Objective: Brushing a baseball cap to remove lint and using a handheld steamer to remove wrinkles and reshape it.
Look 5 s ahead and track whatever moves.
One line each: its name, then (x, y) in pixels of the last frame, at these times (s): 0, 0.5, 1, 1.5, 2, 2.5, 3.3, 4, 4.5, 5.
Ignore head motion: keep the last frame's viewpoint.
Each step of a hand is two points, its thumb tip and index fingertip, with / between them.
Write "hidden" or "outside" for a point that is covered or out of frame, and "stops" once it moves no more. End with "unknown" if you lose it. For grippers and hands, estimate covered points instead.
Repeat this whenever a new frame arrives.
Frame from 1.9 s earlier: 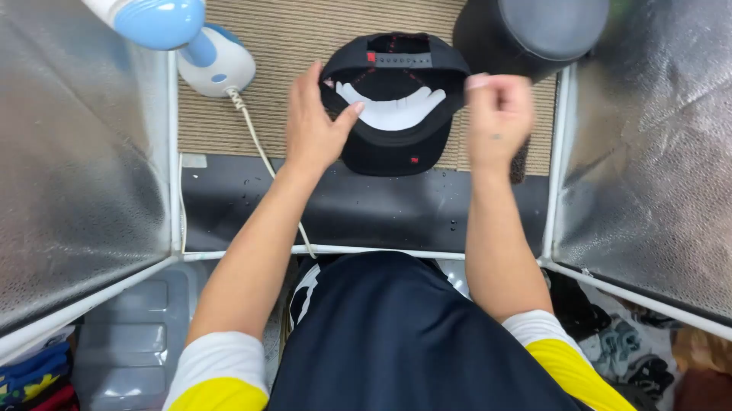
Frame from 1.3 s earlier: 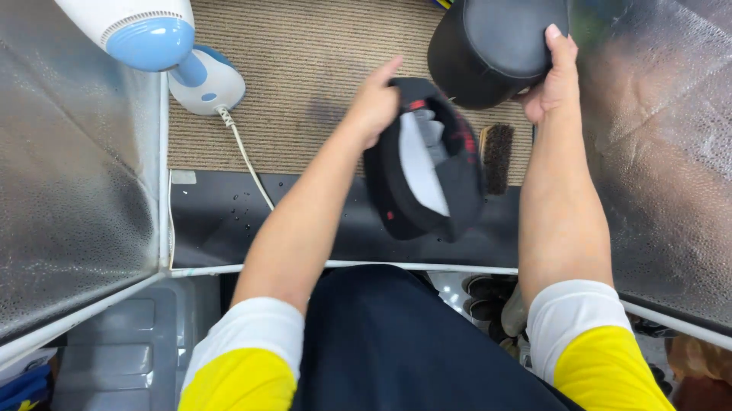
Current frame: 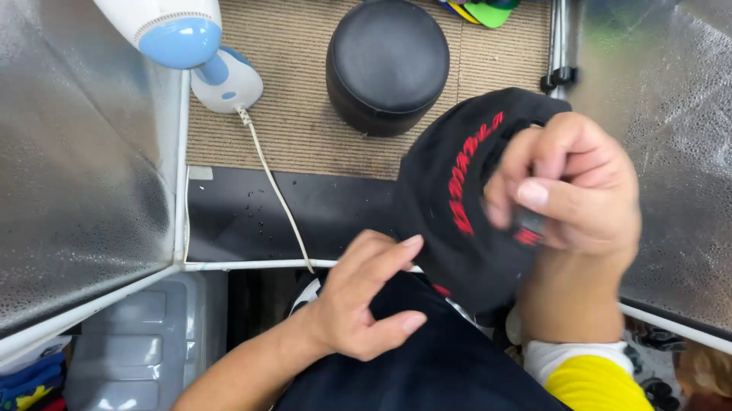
black baseball cap with red embroidery: (475, 194) (430, 92) (398, 71) (396, 80) (391, 87) (387, 93) (389, 95) (387, 99) (387, 101) (394, 86)
left hand: (419, 314)/(413, 244) (369, 13)/(368, 5) outside/(353, 2) (318, 41)/(305, 56) (348, 135)/(334, 120) (347, 142)/(338, 130) (346, 22)/(350, 22) (375, 11)/(357, 28) (368, 25)/(358, 33) (343, 30)/(346, 25)
right hand: (523, 193)/(549, 180) (495, 31)/(462, 8) outside outside (465, 23)/(452, 42) (439, 74)/(434, 81) (424, 15)/(426, 22) (416, 20)/(410, 26) (418, 18)/(404, 29) (457, 11)/(433, 15)

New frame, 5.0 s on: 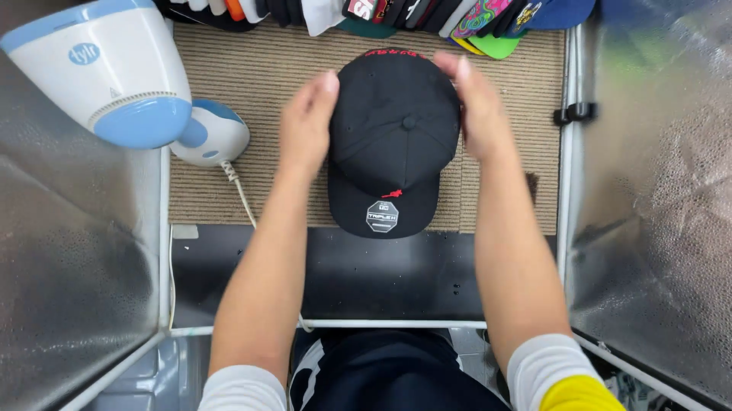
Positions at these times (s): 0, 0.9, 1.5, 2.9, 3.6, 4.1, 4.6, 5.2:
black baseball cap with red embroidery: (392, 139) (390, 138) (389, 143) (387, 163) (390, 165) (387, 170) (388, 185) (388, 177)
wooden bristle brush: (531, 190) (531, 190) (510, 207) (398, 86) (451, 54) (470, 108) (360, 100) (408, 123)
left hand: (333, 83)/(337, 73) (323, 92)/(330, 107) (334, 181)/(331, 183) (410, 198)/(405, 177) (408, 208)/(392, 174) (365, 200)/(316, 167) (429, 218)/(421, 189) (419, 217)/(418, 198)
right hand: (462, 63)/(436, 58) (456, 104)/(438, 106) (504, 183)/(533, 149) (402, 111)/(401, 73) (466, 55)/(463, 39) (481, 111)/(488, 90) (370, 123)/(366, 90) (418, 153)/(414, 118)

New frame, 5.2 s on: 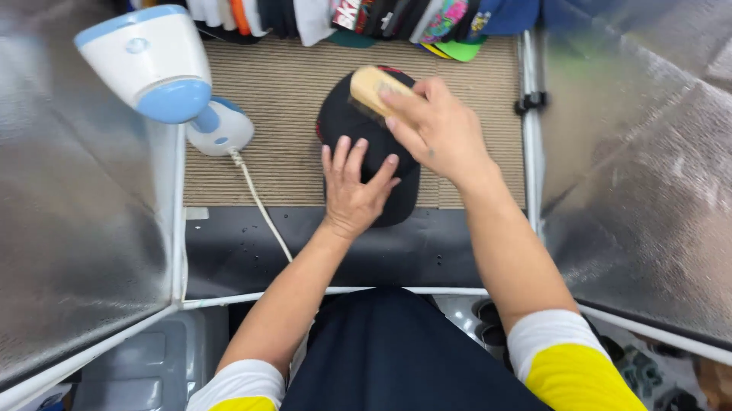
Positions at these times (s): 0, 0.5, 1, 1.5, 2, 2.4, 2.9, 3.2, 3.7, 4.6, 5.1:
wooden bristle brush: (382, 97) (433, 146) (428, 84) (425, 123) (448, 114) (357, 95) (417, 107) (310, 112) (310, 119) (371, 102) hidden
left hand: (397, 178)/(394, 159) (392, 183)/(395, 161) (394, 177)/(395, 157) (396, 179)/(397, 158) (395, 179)/(393, 158) (379, 103)/(346, 60) (419, 131)/(428, 109) (335, 88)/(318, 95) (310, 122)/(308, 125) (379, 131)/(373, 103) (323, 112)/(322, 113)
right hand: (393, 123)/(388, 96) (435, 141)/(436, 130) (432, 85)/(433, 77) (434, 144)/(442, 115) (450, 121)/(458, 108) (365, 158)/(389, 118) (367, 160)/(378, 151) (368, 154)/(373, 140) (382, 98)/(378, 76) (405, 112)/(404, 116) (405, 123)/(400, 116)

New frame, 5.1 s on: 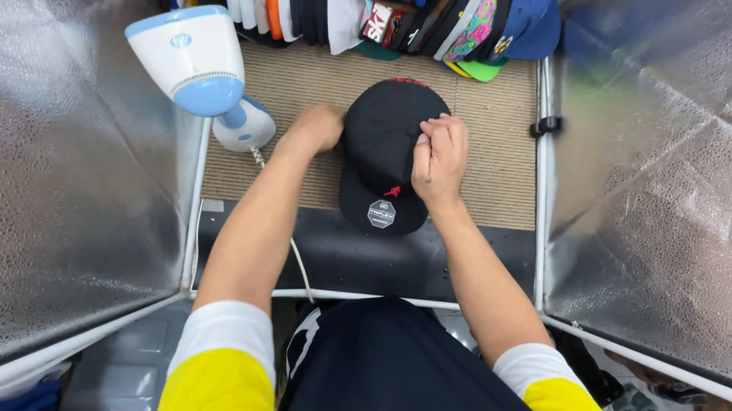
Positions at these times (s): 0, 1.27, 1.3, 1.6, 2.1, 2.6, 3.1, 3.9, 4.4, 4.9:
wooden bristle brush: hidden (339, 113) (338, 121) (376, 108) (392, 98) (422, 64) (469, 106) (455, 128) (452, 166) (449, 139)
left hand: (345, 118)/(343, 119) (344, 109)/(337, 116) (339, 121)/(331, 127) (389, 139)/(363, 97) (414, 187)/(391, 153) (413, 184)/(392, 155) (411, 181)/(393, 151) (381, 104)/(386, 84) (373, 102)/(379, 83) (371, 100)/(376, 82)
right hand: (426, 134)/(422, 128) (426, 133)/(421, 125) (426, 132)/(421, 124) (432, 124)/(431, 113) (393, 122)/(397, 98) (426, 69)/(422, 52) (477, 110)/(480, 86) (460, 141)/(471, 115) (456, 163)/(461, 155) (457, 149)/(468, 126)

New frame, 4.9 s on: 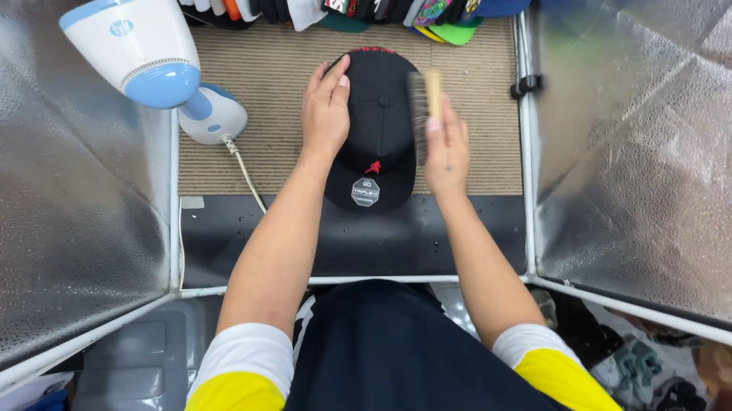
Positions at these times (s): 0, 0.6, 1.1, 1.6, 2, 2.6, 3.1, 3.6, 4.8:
wooden bristle brush: (426, 112) (427, 132) (423, 160) (338, 170) (396, 185) (416, 181) (440, 161) (393, 171) (403, 105)
left hand: (342, 80)/(345, 60) (337, 78)/(342, 58) (333, 171)/(337, 168) (306, 168)/(338, 174) (336, 162)/(337, 162) (327, 159)/(345, 169) (327, 165)/(335, 163) (347, 182)/(344, 172) (336, 183)/(331, 170)
right hand: (434, 122)/(444, 97) (421, 105)/(411, 110) (422, 181)/(439, 153) (339, 195)/(339, 166) (402, 205)/(407, 174) (418, 201)/(432, 172) (445, 180)/(455, 153) (401, 189)/(409, 163) (401, 135)/(417, 92)

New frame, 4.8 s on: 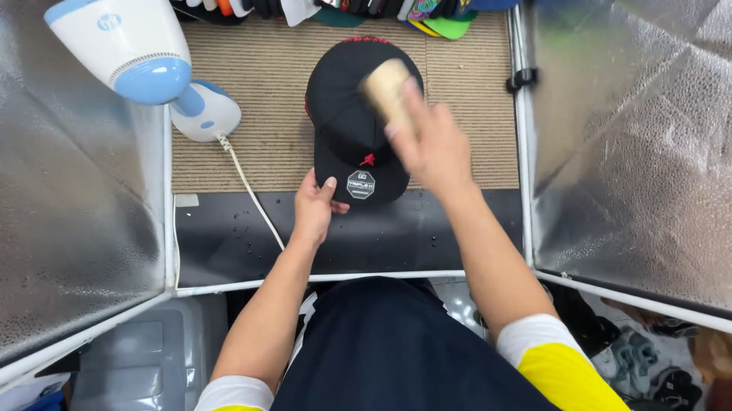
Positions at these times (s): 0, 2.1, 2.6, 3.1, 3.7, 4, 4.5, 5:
wooden bristle brush: (393, 98) (469, 131) stops
white and blue handheld steamer: hidden outside hidden hidden outside (311, 1) (255, 61) (292, 120)
left hand: (329, 179)/(324, 166) (326, 48)/(321, 12) unknown
right hand: (393, 129)/(407, 85) (359, 123)/(363, 93) (361, 127)/(364, 98) (356, 126)/(361, 96) (358, 124)/(364, 96) (357, 125)/(362, 96) (366, 112)/(366, 99) (377, 107)/(411, 73)

